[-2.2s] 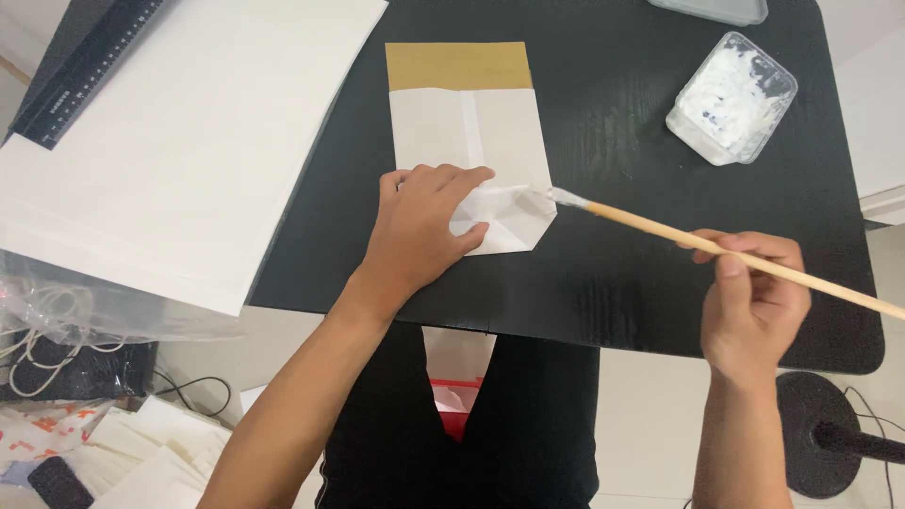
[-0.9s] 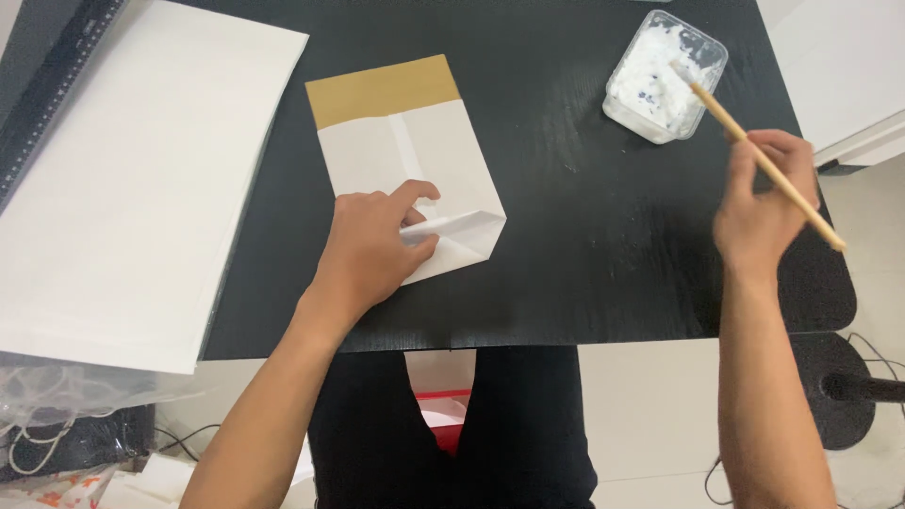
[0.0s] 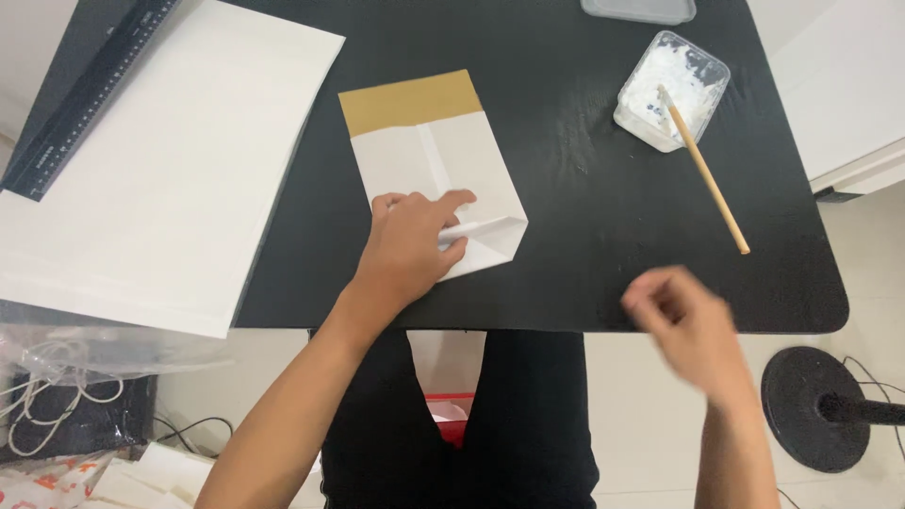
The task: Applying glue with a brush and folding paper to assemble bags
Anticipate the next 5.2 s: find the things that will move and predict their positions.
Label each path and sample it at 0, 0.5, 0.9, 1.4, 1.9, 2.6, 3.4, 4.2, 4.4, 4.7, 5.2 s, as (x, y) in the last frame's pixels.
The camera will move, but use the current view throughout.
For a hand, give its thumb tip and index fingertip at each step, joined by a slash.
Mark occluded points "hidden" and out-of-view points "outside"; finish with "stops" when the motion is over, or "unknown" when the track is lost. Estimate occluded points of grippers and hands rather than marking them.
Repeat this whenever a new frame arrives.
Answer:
white paper bag: (437, 194) (453, 312) (452, 352) (439, 341) (504, 225) (435, 251) (389, 337) (557, 303) (725, 201) (620, 116) outside
brown cardboard template: (410, 103) (444, 185) (447, 204) (432, 162) (516, 63) (376, 154) (245, 342) (210, 351) (323, 274) (394, 244) (404, 252)
black ruler: (88, 96) (88, 96) (88, 96) (88, 96) (88, 96) (88, 96) (88, 96) (88, 96) (88, 96) (88, 96) (109, 35)
left hand: (458, 240)/(472, 204) (478, 380)/(484, 354) (467, 489)/(467, 454) (409, 436)/(411, 396) (407, 324)/(411, 283) (354, 267)/(338, 238) (215, 294)/(159, 361) outside/(26, 350) (174, 219)/(188, 230) (296, 158)/(294, 193) (142, 24)/outside
right hand: (630, 298)/(633, 296) (536, 379)/(488, 346) (507, 388)/(492, 358) (503, 398)/(491, 347) (544, 299)/(521, 274) (509, 314)/(494, 293) (476, 362)/(472, 360) (626, 344)/(637, 346) (764, 289)/(766, 288) (675, 211)/(680, 194) (510, 21)/(541, 12)

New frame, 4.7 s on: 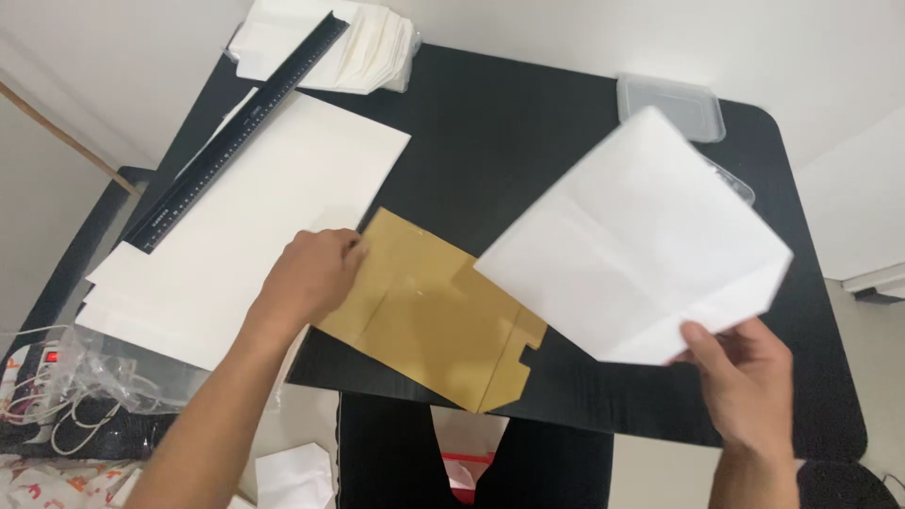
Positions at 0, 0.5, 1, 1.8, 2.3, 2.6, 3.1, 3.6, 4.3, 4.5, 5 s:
white paper bag: (639, 243) (475, 107) outside (316, 40) (324, 42) (320, 38) stops
black ruler: (238, 131) (232, 131) (187, 96) (217, 113) (222, 117) (222, 116) (233, 120) (251, 129) (231, 124) (232, 128) (218, 135)
left hand: (359, 244)/(352, 270) (252, 118)/(223, 95) (194, 61)/(154, 34) (219, 79)/(180, 54) (228, 88)/(190, 59) (227, 88)/(191, 58) (242, 99)/(207, 71) (266, 117)/(237, 97) (249, 135)/(248, 116) (215, 143)/(222, 121) (200, 166)/(186, 128)
right hand: (686, 329)/(692, 314) (550, 151)/(577, 146) outside (336, 54)/(359, 19) (363, 50)/(354, 27) (319, 62)/(356, 42) (324, 89)/(352, 49) (319, 88)/(354, 30) (323, 271)/(301, 261) (348, 265)/(318, 268) (340, 264)/(317, 262)

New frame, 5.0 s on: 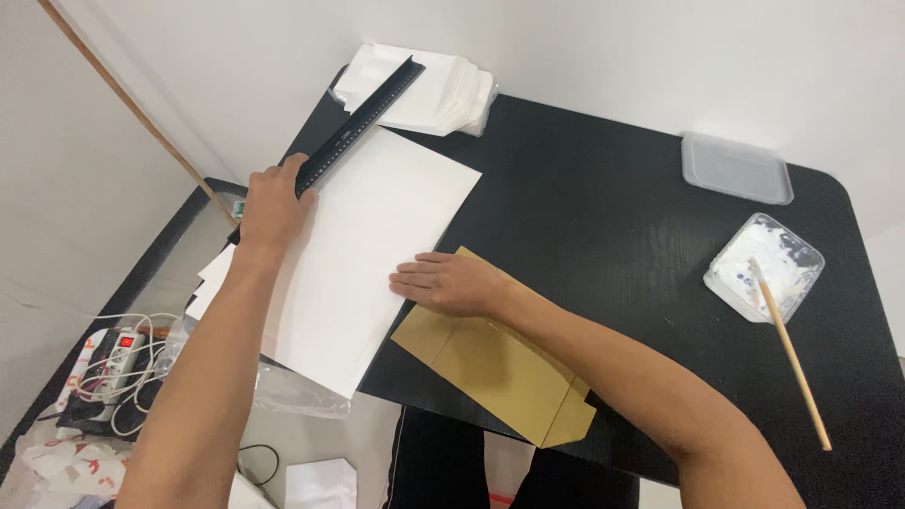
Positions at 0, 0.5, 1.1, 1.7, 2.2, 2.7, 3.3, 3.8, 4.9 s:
brown cardboard template: (493, 355) (493, 355) (493, 355) (653, 435) (650, 424) (662, 443) (748, 383) (839, 265) (392, 396)
single white paper sheet: hidden (412, 290) (431, 305) (569, 305) (539, 278) (544, 288) (537, 295) (517, 296) (543, 294)
left hand: (306, 193)/(299, 160) (306, 198)/(299, 167) (309, 205)/(300, 181) (522, 319)/(507, 285) (501, 316)/(506, 289) (471, 320)/(511, 302) (480, 331)/(527, 334) (535, 390)/(539, 327) (539, 373)/(534, 313)
right hand: (417, 292)/(395, 288) (414, 291)/(406, 288) (464, 340)/(462, 339) (643, 423)/(704, 362) (688, 460)/(751, 407) (707, 488)/(756, 463) (878, 422)/outside outside (526, 411)/(496, 372)

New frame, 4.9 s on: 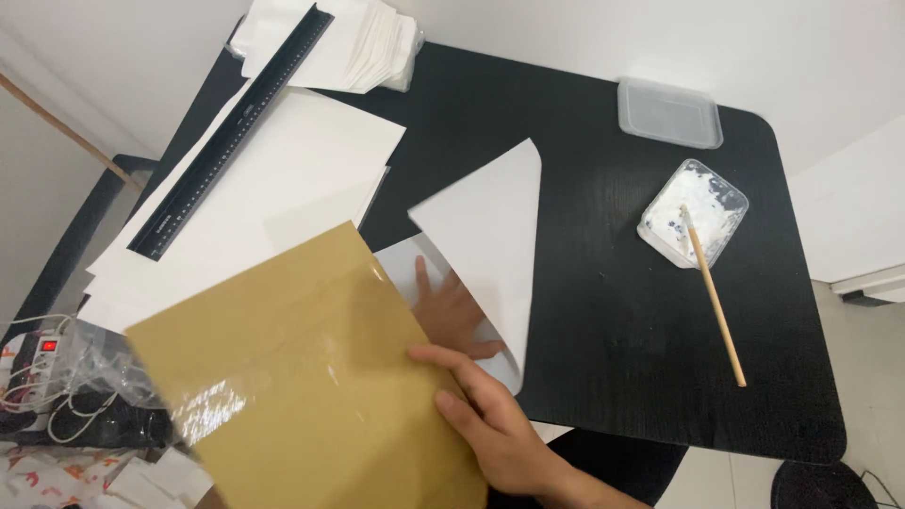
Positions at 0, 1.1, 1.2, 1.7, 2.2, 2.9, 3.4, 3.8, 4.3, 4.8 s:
brown cardboard template: (311, 389) (670, 256) (683, 258) (530, 268) (530, 272) stops
single white paper sheet: (474, 262) (481, 293) (480, 297) (465, 291) (465, 291) (465, 291) (465, 291) (473, 285) (476, 279) (470, 276)
stack of large white sheets: (247, 219) (247, 219) (247, 219) (247, 219) (256, 237) (247, 229) (242, 208) stops
left hand: (472, 343)/(465, 282) (456, 342)/(468, 307) (453, 338)/(467, 308) (369, 284)/(389, 249) (225, 388)/(257, 332) (239, 355)/(270, 327) (388, 346)/(397, 308) (451, 323)/(460, 302) (453, 286)/(461, 278) (453, 284)/(463, 277)
right hand: (441, 394)/(413, 355) (704, 327)/(715, 264) (715, 329)/(725, 271) (586, 284)/(588, 247) (569, 306)/(580, 268) (575, 319)/(581, 285) (579, 294)/(595, 257) (604, 254)/(643, 231) (610, 276)/(600, 246) (600, 289)/(607, 273)

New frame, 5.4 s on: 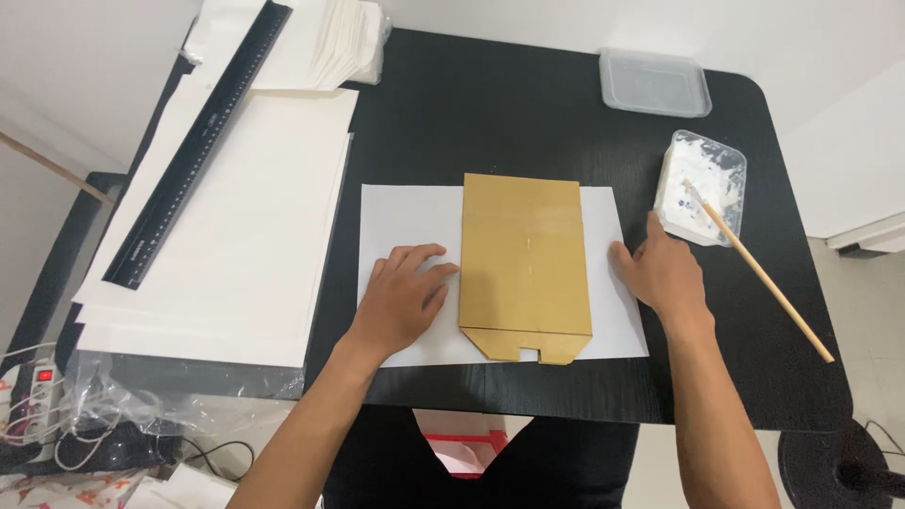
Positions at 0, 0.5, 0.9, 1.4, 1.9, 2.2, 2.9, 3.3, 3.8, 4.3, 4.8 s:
brown cardboard template: (525, 266) (527, 271) (524, 274) (513, 257) (511, 249) (508, 241) stops
left hand: (442, 285)/(455, 272) (450, 291)/(458, 271) (456, 290)/(459, 269) (441, 283)/(450, 263) (440, 283)/(441, 258) stops
right hand: (617, 248)/(652, 220) (593, 272)/(589, 244) (592, 284)/(588, 276) (580, 287)/(579, 272) (579, 289)/(576, 274) (575, 291)/(571, 274) (574, 297)/(570, 271) stops

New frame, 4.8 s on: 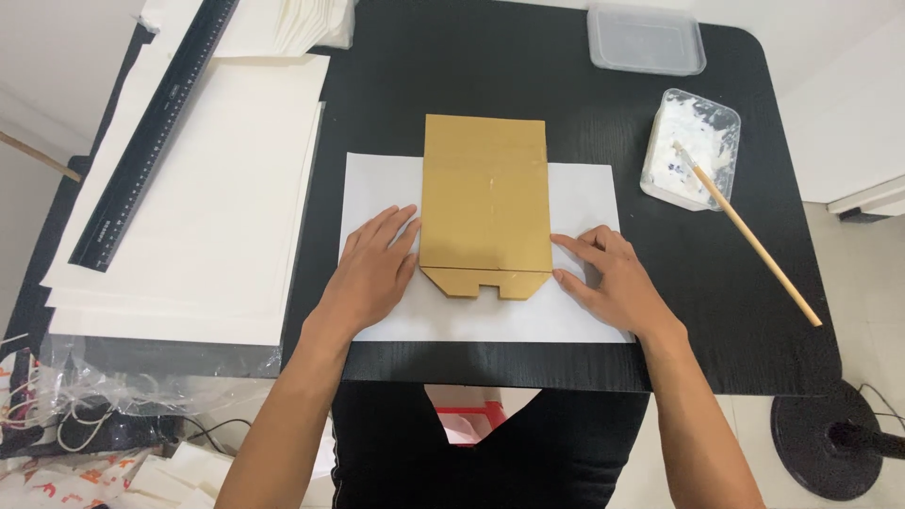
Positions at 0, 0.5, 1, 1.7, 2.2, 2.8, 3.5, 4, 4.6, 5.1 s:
single white paper sheet: (420, 247) (420, 247) (420, 247) (420, 247) (420, 247) (420, 247) (415, 261) (417, 258) (426, 258) (539, 314)
left hand: (412, 256)/(418, 225) (414, 256)/(418, 227) (409, 250)/(424, 233) (409, 249)/(418, 239) (410, 251)/(418, 237) (406, 247)/(415, 233) (400, 248)/(395, 224) (399, 242)/(370, 208) (386, 247)/(372, 211) (508, 228)/(464, 220)
right hand: (554, 269)/(552, 240) (559, 270)/(555, 246) (596, 241)/(587, 233) (560, 268)/(554, 254) (559, 269)/(553, 251) (630, 228)/(622, 216) (550, 263)/(548, 228) (541, 262)/(548, 224) (542, 267)/(548, 230) (544, 268)/(548, 233)

